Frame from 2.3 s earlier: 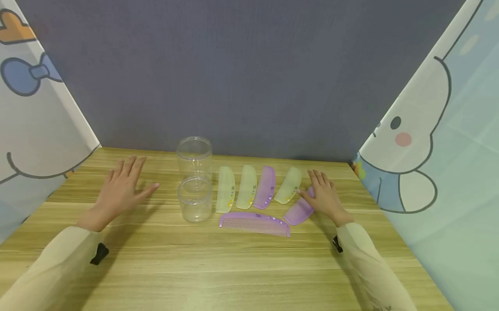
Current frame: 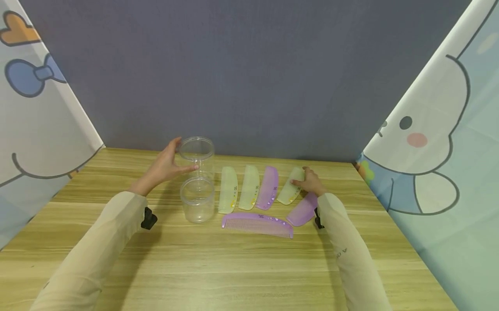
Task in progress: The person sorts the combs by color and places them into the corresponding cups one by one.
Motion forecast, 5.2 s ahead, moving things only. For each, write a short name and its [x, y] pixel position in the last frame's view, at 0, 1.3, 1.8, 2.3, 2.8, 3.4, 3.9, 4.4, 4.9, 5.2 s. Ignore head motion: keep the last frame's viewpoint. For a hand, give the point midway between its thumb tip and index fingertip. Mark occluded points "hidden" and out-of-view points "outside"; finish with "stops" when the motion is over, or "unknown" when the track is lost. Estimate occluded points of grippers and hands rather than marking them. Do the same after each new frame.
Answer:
pale yellow comb: [292, 186] [292, 186] [293, 186] [293, 186] [293, 185] [293, 181] [293, 177] [292, 171] [289, 164] [283, 160]
right hand: [300, 175] [298, 174] [295, 173] [300, 172] [302, 171] [303, 165] [301, 159] [301, 152] [295, 145] [290, 142]

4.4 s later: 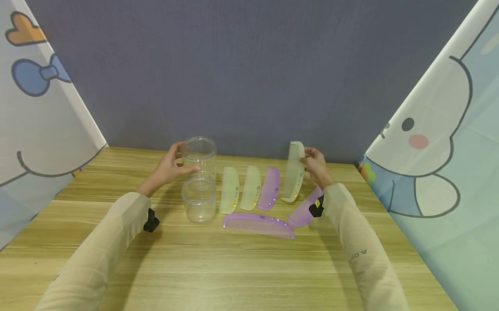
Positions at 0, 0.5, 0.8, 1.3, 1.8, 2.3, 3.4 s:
pale yellow comb: [294, 172] [290, 165] [285, 161] [272, 159] [254, 156] [242, 146] [231, 111]
right hand: [303, 153] [297, 145] [292, 143] [278, 142] [260, 139] [246, 129] [237, 94]

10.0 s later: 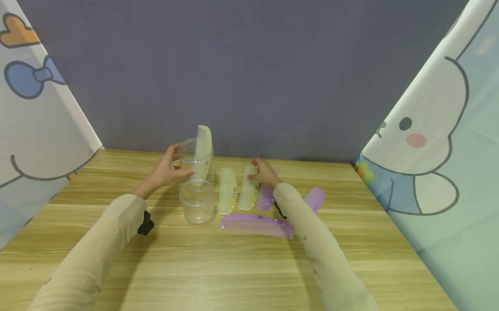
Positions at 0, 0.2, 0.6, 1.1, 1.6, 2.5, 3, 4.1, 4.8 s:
pale yellow comb: [249, 188] [249, 188] [249, 189] [249, 188] [250, 188] [250, 188] [250, 186] [252, 176] [253, 164]
right hand: [248, 170] [247, 171] [246, 173] [246, 173] [245, 172] [248, 170] [249, 166] [253, 151] [255, 138]

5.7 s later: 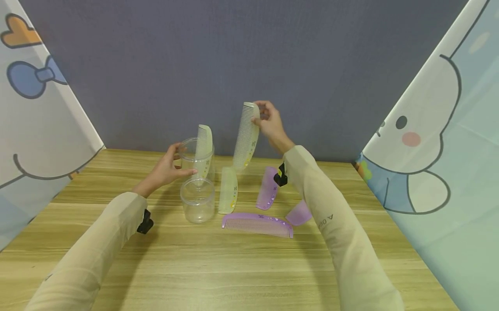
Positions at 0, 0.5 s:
pale yellow comb: [246, 136] [239, 120]
right hand: [251, 109] [247, 93]

